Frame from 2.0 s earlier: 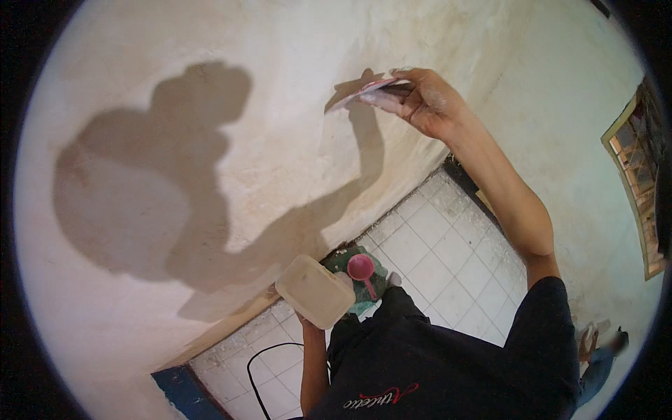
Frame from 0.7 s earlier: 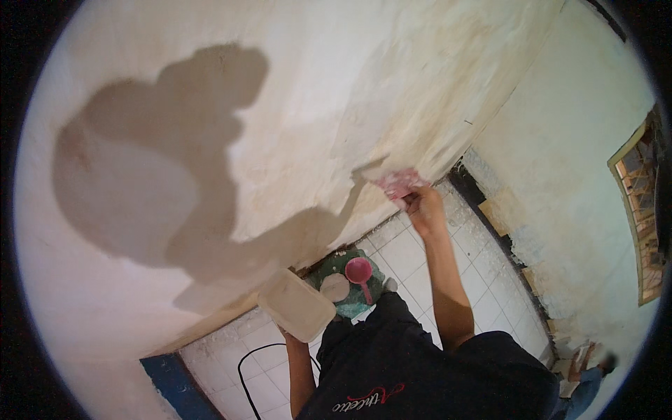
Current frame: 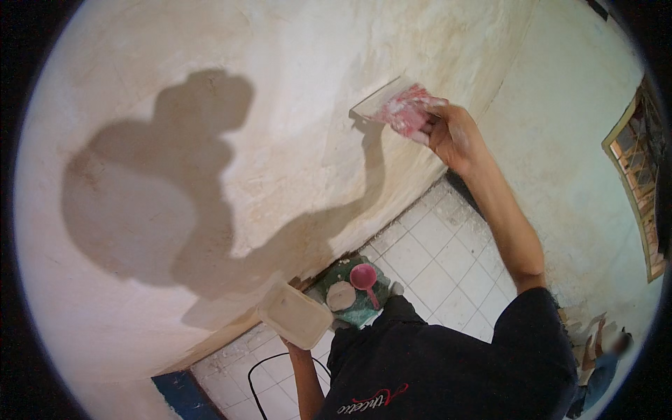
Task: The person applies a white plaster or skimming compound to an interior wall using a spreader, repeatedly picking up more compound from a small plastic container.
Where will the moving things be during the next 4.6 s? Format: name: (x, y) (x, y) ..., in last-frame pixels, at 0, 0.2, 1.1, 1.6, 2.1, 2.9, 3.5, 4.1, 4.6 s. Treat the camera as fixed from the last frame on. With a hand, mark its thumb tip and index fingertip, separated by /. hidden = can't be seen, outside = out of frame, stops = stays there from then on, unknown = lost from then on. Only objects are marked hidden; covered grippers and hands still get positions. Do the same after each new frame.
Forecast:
white rectangular plastic container: (295, 314) (295, 313) (325, 294) (361, 291) (362, 290) (332, 297) (331, 298) (291, 290) (282, 304)
pink plaster spreader: (399, 109) (393, 175) (360, 185) (385, 277) (356, 296) (338, 295) (333, 293) (335, 248) (308, 215)
left hand: (269, 315)/(284, 296) (268, 315)/(283, 296) (295, 299)/(314, 281) (328, 291)/(354, 266) (328, 302)/(353, 279) (302, 291)/(329, 274) (290, 284)/(328, 272) (262, 290)/(280, 277) unknown
right hand: (427, 103)/(414, 103) (408, 182)/(399, 176) (393, 185)/(377, 179) (392, 284)/(386, 272) (369, 315)/(361, 301) (347, 293)/(345, 294) (348, 288)/(344, 288) (346, 251)/(340, 246) (314, 207)/(309, 210)

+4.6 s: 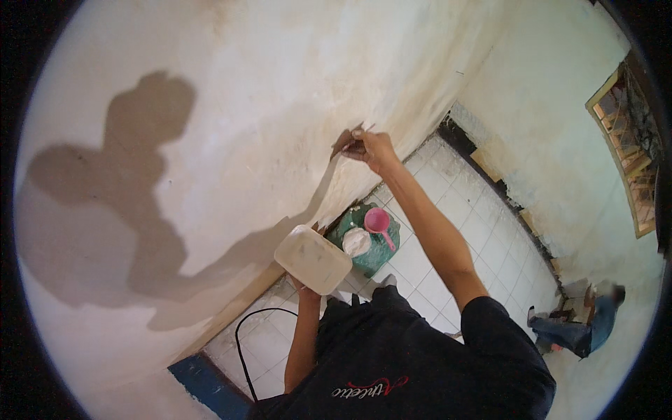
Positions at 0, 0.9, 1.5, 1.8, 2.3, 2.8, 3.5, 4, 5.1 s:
white rectangular plastic container: (318, 246) (304, 275) hidden hidden hidden hidden hidden hidden (366, 235)
pink plaster spreader: (352, 142) (358, 152) (370, 163) (324, 173) (362, 144) (389, 88) (346, 160) (356, 148) (382, 228)
right hand: (358, 133)/(352, 137) (361, 143)/(355, 150) (372, 168)/(367, 168) (319, 190)/(317, 189) (367, 136)/(363, 142) (412, 89)/(403, 88) (351, 178)/(345, 181) (364, 139)/(359, 142) (388, 238)/(388, 223)

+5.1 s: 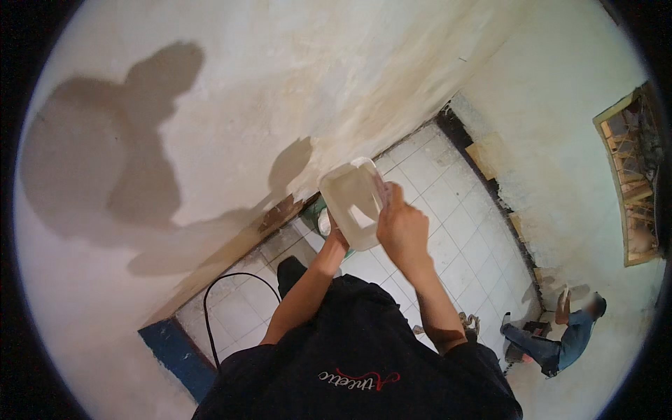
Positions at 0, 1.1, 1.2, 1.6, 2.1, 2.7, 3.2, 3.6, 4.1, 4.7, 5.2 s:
white rectangular plastic container: (355, 204) (329, 208) (331, 208) (332, 210) (337, 206) (350, 206) (352, 207) (355, 209) (356, 208) (352, 212) (350, 210)
pink plaster spreader: (380, 193) (304, 203) (302, 201) (314, 195) (316, 198) (386, 152) (403, 161) (411, 184) (389, 187) (352, 192) (353, 189)
left hand: (337, 189)/(360, 177) (307, 193)/(327, 188) (306, 194)/(326, 188) (306, 190)/(329, 185) (310, 193)/(336, 188) (311, 158)/(362, 162) (320, 159)/(366, 164) (326, 168)/(367, 175) (321, 170)/(362, 171) (316, 181)/(354, 180) (315, 179)/(353, 175)
right hand: (388, 207)/(389, 188) (314, 218)/(314, 206) (313, 218)/(313, 206) (319, 215)/(319, 208) (326, 218)/(328, 211) (427, 174)/(418, 152) (446, 184)/(438, 171) (440, 205)/(440, 201) (406, 222)/(411, 208) (369, 231)/(376, 211) (361, 220)/(367, 210)

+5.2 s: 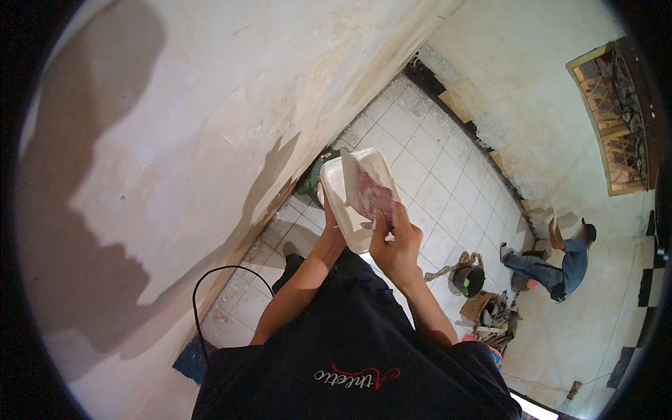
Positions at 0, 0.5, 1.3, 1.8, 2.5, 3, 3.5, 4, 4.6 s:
white rectangular plastic container: (360, 199) (363, 199) (365, 199) (371, 198) (370, 198) (383, 203) (383, 200) (385, 200) (389, 203)
pink plaster spreader: (368, 191) (375, 193) (363, 210) (379, 202) (379, 197) (409, 183) (397, 192) (401, 190) (394, 195)
left hand: (324, 179)/(356, 167) (326, 180)/(356, 167) (329, 180)/(355, 166) (332, 177)/(360, 162) (335, 176)/(361, 162) (358, 177)/(383, 165) (353, 178)/(381, 167) (355, 171)/(385, 163) (358, 174)/(385, 169)
right hand: (379, 216)/(383, 207) (383, 219)/(389, 213) (380, 226)/(380, 219) (389, 223)/(391, 212) (397, 223)/(405, 213) (414, 205)/(420, 201) (409, 212)/(416, 203) (412, 203)/(418, 197) (406, 199)/(411, 197)

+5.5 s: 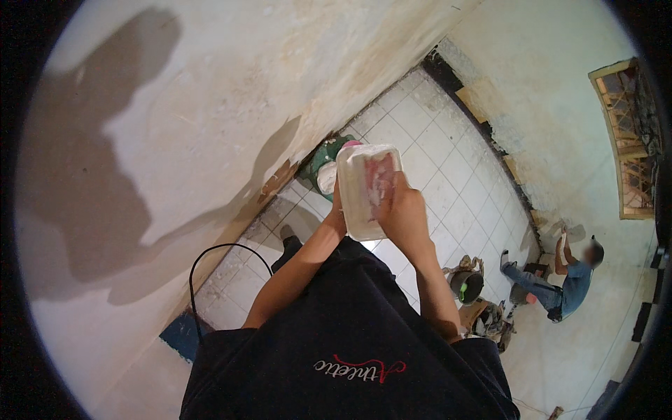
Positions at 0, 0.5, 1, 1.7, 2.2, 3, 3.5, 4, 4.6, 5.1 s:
white rectangular plastic container: (371, 192) (368, 194) (365, 194) (366, 194) (354, 201) (348, 206) (350, 212) (358, 202) (384, 192) (390, 194)
pink plaster spreader: (376, 184) (370, 190) (375, 187) (367, 189) (352, 196) (341, 205) (357, 211) (369, 198) (398, 184) (398, 189)
left hand: (350, 166)/(371, 155) (346, 168)/(371, 159) (342, 171)/(367, 160) (342, 167)/(365, 159) (331, 177)/(356, 166) (320, 176)/(350, 169) (329, 180)/(359, 175) (340, 172)/(364, 164) (363, 167)/(387, 156) (366, 172)/(388, 163)
right hand: (385, 188)/(391, 191) (385, 190)/(392, 194) (383, 192)/(389, 194) (381, 192)/(387, 196) (367, 202)/(373, 203) (358, 210)/(364, 214) (365, 216)/(371, 219) (379, 202)/(386, 206) (405, 187)/(410, 190) (407, 194)/(411, 196)

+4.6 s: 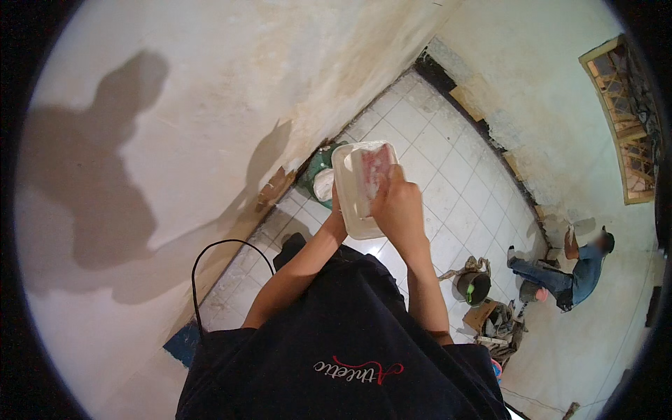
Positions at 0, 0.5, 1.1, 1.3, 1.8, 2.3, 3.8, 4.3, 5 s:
white rectangular plastic container: (366, 190) (373, 191) (371, 196) (372, 199) (369, 196) (370, 193) (348, 191) (357, 192) (355, 193)
pink plaster spreader: (374, 178) (376, 184) (372, 189) (375, 192) (382, 186) (374, 187) (359, 182) (353, 183) (353, 180)
left hand: (344, 167)/(367, 154) (347, 171)/(369, 160) (356, 177)/(368, 162) (349, 175)/(372, 164) (345, 172)/(369, 163) (346, 173)/(368, 159) (325, 171)/(347, 159) stops
right hand: (381, 181)/(387, 184) (385, 188)/(390, 191) (383, 194)/(388, 195) (384, 195)/(389, 197) (389, 192)/(395, 193) (385, 189)/(391, 191) (367, 182)/(373, 187) stops

